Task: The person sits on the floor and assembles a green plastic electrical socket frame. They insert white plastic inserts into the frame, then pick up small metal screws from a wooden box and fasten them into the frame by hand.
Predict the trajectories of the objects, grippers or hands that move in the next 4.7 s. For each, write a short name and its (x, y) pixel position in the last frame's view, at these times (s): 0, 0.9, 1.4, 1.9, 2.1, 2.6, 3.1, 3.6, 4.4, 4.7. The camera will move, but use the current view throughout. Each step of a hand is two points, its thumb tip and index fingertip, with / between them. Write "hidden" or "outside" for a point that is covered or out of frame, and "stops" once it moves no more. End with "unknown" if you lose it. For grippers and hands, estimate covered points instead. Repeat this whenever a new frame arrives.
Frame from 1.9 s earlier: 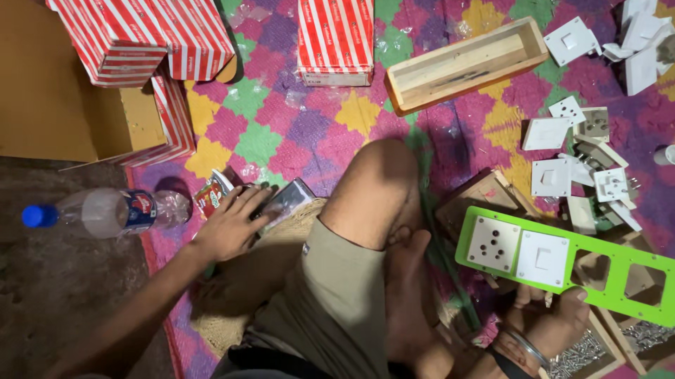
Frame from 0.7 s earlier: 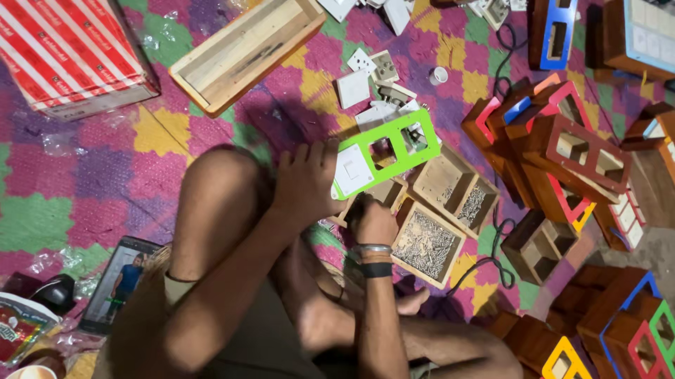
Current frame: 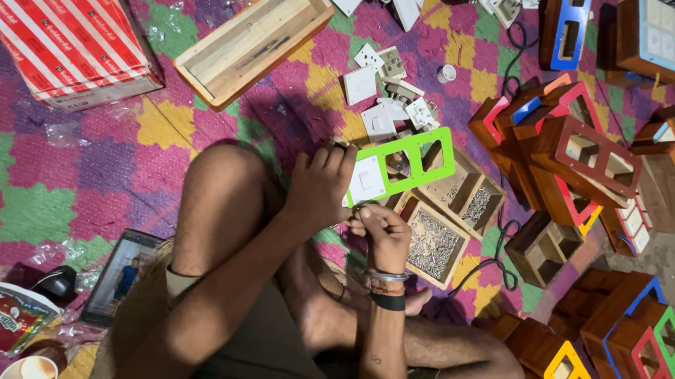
green four-slot socket frame with white inserts: (380, 172) (392, 169) (388, 173) (371, 156) (370, 156) (391, 189) (390, 192) (395, 193) (384, 158) (385, 166)
left hand: (356, 205)/(349, 148) (362, 206)/(353, 144) (357, 203)/(357, 146) (350, 197)/(338, 136) (348, 200)/(336, 137) (365, 228)/(367, 159) (370, 227)/(372, 161) (359, 211)/(372, 165) (367, 197)/(352, 132) (350, 200)/(357, 144)
right hand: (367, 213)/(365, 207) (362, 200)/(366, 208) (361, 198)/(363, 210) (355, 208)/(361, 203) (362, 206)/(365, 203) (399, 201)/(398, 194) (393, 188)/(394, 185) (400, 187)/(404, 169) (371, 205)/(376, 198) (380, 208)/(383, 202)

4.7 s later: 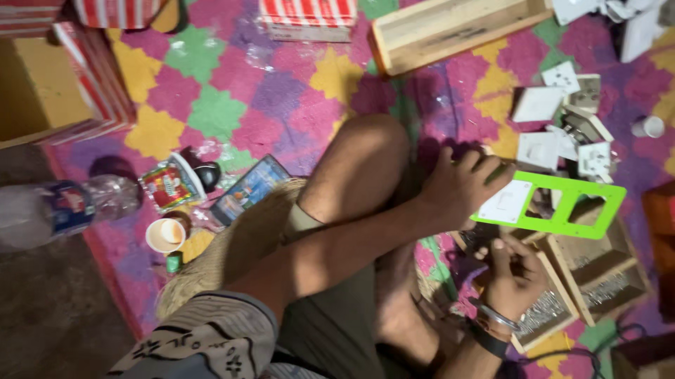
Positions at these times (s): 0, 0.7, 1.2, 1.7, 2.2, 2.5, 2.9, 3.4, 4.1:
green four-slot socket frame with white inserts: (529, 202) (548, 223) (554, 208) (563, 224) (569, 237) (550, 227) (528, 168) (508, 151) (499, 236)
left hand: (469, 219)/(510, 166) (493, 226)/(547, 174) (494, 231)/(529, 169) (488, 259)/(559, 237) (485, 266)/(573, 243) (483, 272)/(549, 230) (473, 185)/(514, 164) (437, 161)/(489, 164) (434, 227)/(472, 250)
right hand: (497, 242)/(503, 236) (524, 210)/(529, 205) (586, 241)/(586, 248) (626, 248)/(602, 251) (634, 250)/(613, 255) (606, 229)/(588, 239) (559, 231)/(548, 227) (509, 301)/(514, 295) (477, 269)/(482, 271)

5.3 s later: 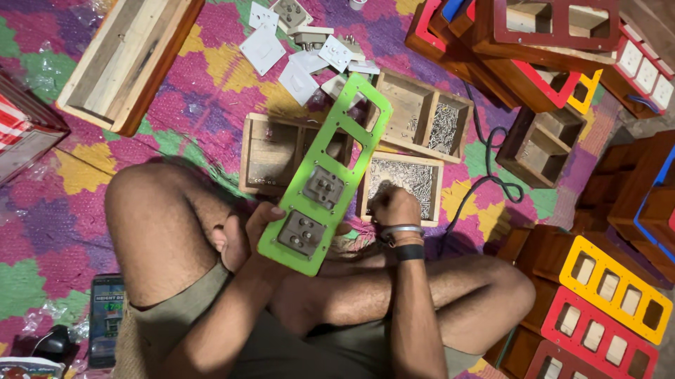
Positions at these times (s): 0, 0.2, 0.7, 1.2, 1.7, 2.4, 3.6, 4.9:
left hand: (279, 213)/(328, 193) (279, 212)/(325, 194) (290, 219)/(326, 183) (291, 223)/(325, 185) (292, 223)/(324, 178) (280, 219)/(331, 207) (264, 215)/(318, 195) (289, 210)/(323, 180)
right hand: (376, 201)/(379, 200) (378, 200)/(375, 194) (350, 217)/(372, 221) (345, 221)/(351, 218) (341, 219)/(344, 216) (345, 228)/(351, 215) (320, 242)/(339, 217) (385, 200)/(384, 196)

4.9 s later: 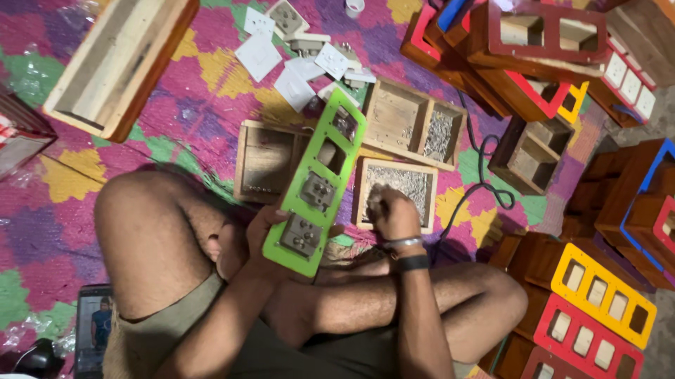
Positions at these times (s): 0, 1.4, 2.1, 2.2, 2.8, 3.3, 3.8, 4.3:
green four-slot socket frame with white inserts: (323, 177) (335, 185) (340, 189) (340, 189) (333, 183) (334, 186) (329, 185) (326, 185)
left hand: (282, 216)/(317, 186) (295, 221)/(328, 180) (297, 238)/(330, 175) (296, 234)/(327, 180) (287, 225)/(322, 184) (285, 227)/(323, 187) (280, 220)/(325, 204) (280, 220)/(321, 196)
right hand: (377, 204)/(376, 200) (364, 204)/(362, 206) (359, 202)/(359, 211) (358, 202)/(359, 209) (352, 202)/(354, 195) (354, 199)/(355, 200) (350, 200)/(352, 196) (347, 206)/(350, 198)

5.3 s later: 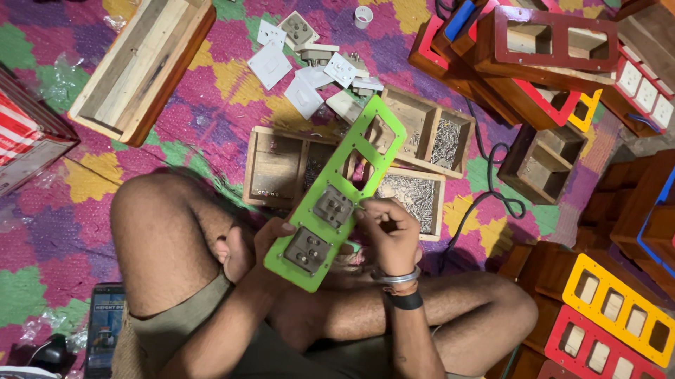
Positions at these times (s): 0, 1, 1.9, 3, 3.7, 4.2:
green four-slot socket frame with white inserts: (340, 192) (327, 182) (342, 195) (341, 189) (341, 188) (334, 188)
left hand: (289, 228)/(331, 205) (279, 218)/(327, 208) (294, 235)/(331, 194) (296, 229)/(335, 190) (287, 229)/(333, 205) (281, 228)/(335, 217)

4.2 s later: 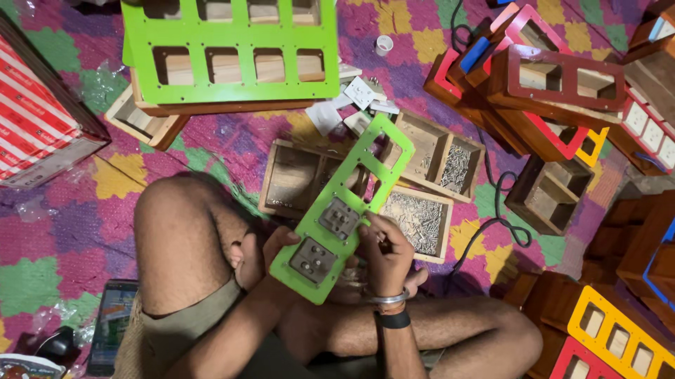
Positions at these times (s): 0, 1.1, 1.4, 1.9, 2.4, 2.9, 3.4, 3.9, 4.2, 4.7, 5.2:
green four-slot socket frame with white inserts: (346, 204) (349, 181) (344, 201) (333, 195) (336, 200) (343, 203) (364, 223) (366, 228) (367, 226) (368, 230) (369, 234)
right hand: (364, 233)/(374, 214) (365, 193)/(372, 184) (358, 220)/(365, 221) (388, 217)/(385, 215) (385, 239)/(383, 226) (388, 229)/(387, 225) (379, 226)/(380, 221) (377, 226)/(374, 221) (377, 224)/(376, 223) (377, 225)/(380, 226) (384, 225)/(392, 231)

